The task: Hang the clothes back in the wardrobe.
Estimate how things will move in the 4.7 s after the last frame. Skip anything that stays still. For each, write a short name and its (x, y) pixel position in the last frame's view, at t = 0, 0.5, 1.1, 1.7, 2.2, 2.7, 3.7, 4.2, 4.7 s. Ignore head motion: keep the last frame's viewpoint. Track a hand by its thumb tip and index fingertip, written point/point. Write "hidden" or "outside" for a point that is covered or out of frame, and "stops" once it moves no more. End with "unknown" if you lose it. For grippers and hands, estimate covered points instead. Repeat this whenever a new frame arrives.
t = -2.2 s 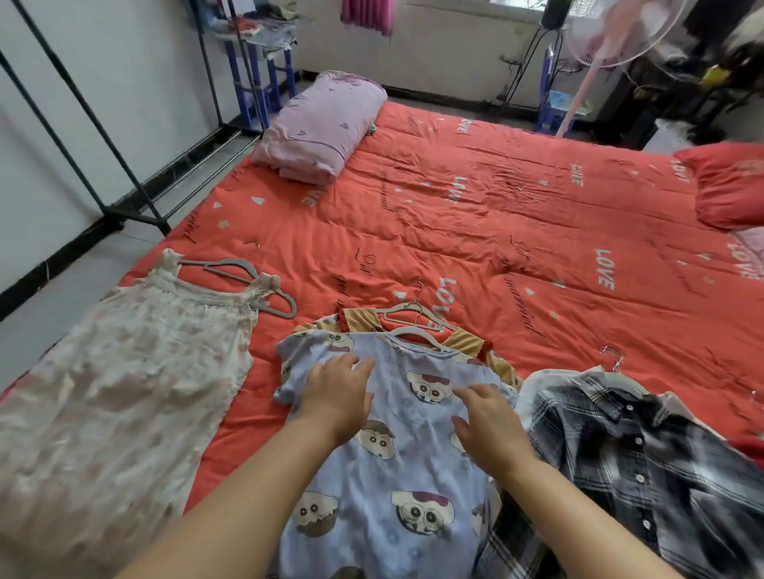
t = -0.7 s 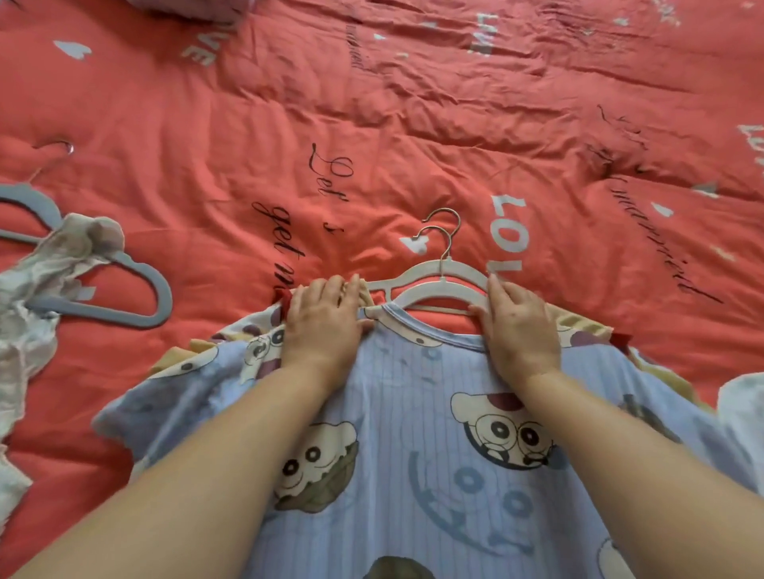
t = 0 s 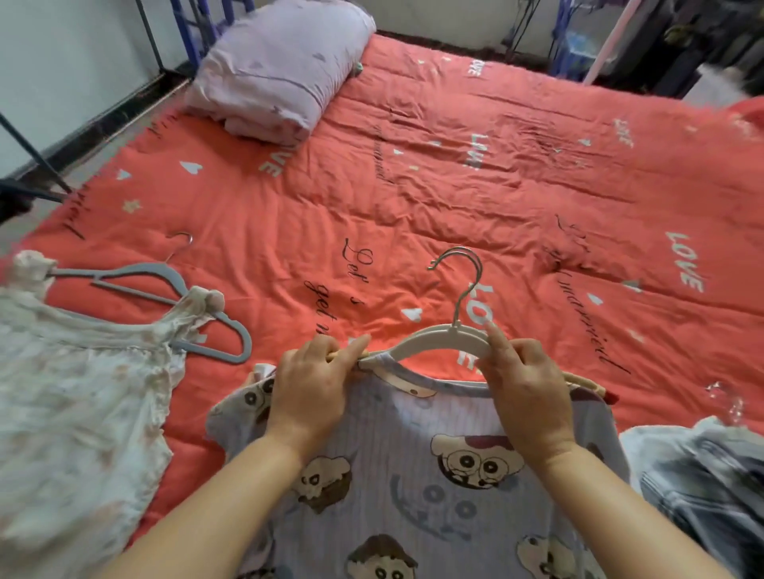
light blue cartoon nightshirt on hanger: (418, 484) hidden hidden hidden hidden hidden (60, 364) (51, 380) outside
yellow nightdress with red trim on hanger: (585, 387) hidden hidden hidden hidden hidden (172, 306) (189, 317) outside
right hand: (480, 365)/(489, 322) (402, 506)/(434, 345) unknown

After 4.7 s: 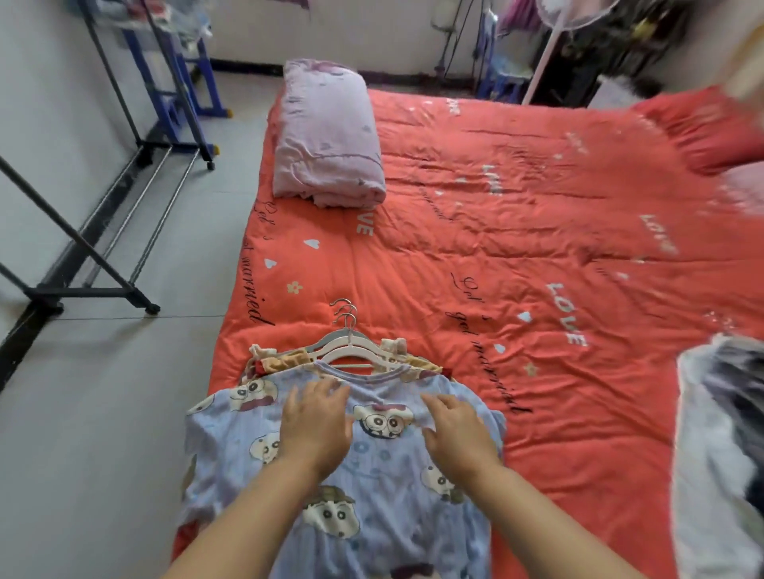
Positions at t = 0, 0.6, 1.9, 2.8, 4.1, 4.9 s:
left hand: (352, 404)/(352, 373) (634, 547)/(641, 472) outside outside outside outside
right hand: (422, 416)/(418, 384) outside/(725, 554) outside outside outside outside

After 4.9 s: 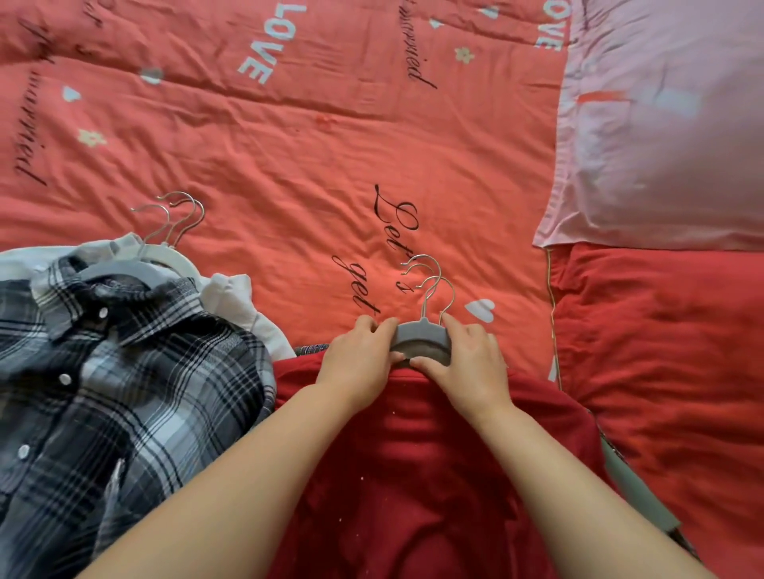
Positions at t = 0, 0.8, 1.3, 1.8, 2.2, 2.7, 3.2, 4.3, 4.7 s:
bunch of hangered tops with red top in front: (418, 478) outside hidden hidden hidden hidden hidden hidden outside
left hand: (401, 346)/(395, 314) (530, 492)/(598, 370) unknown
right hand: (411, 353)/(442, 308) outside/(723, 419) unknown

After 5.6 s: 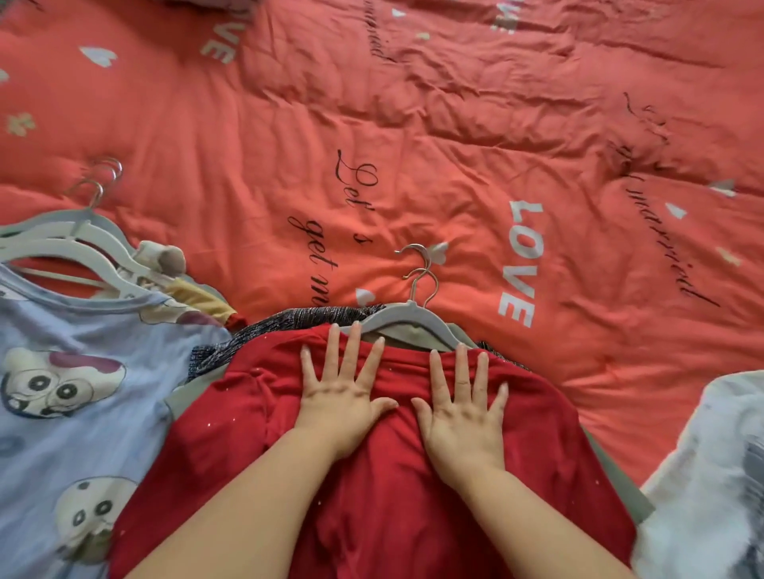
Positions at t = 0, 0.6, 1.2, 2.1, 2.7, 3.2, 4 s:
light blue cartoon nightshirt on hanger: (72, 430) (72, 430) (72, 430) (72, 430) (179, 453) (180, 421) (114, 419)
bunch of hangered tops with red top in front: (388, 478) (397, 548) stops
left hand: (396, 394)/(376, 333) (291, 570)/(282, 451) unknown
right hand: (412, 396)/(434, 353) outside/(436, 478) unknown

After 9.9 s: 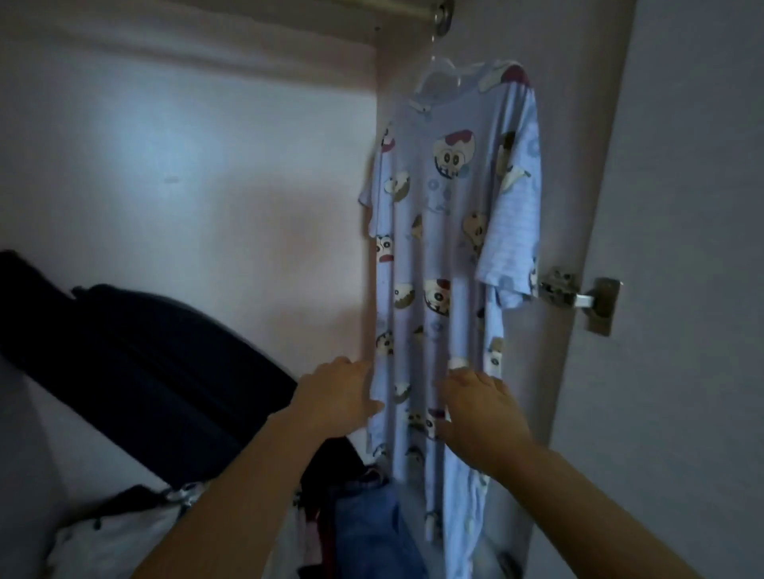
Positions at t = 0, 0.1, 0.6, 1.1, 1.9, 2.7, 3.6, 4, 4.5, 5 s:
left hand: (386, 397)/(374, 359) (403, 470)/(382, 411) outside unknown
right hand: (435, 410)/(432, 381) (456, 477)/(452, 428) outside unknown

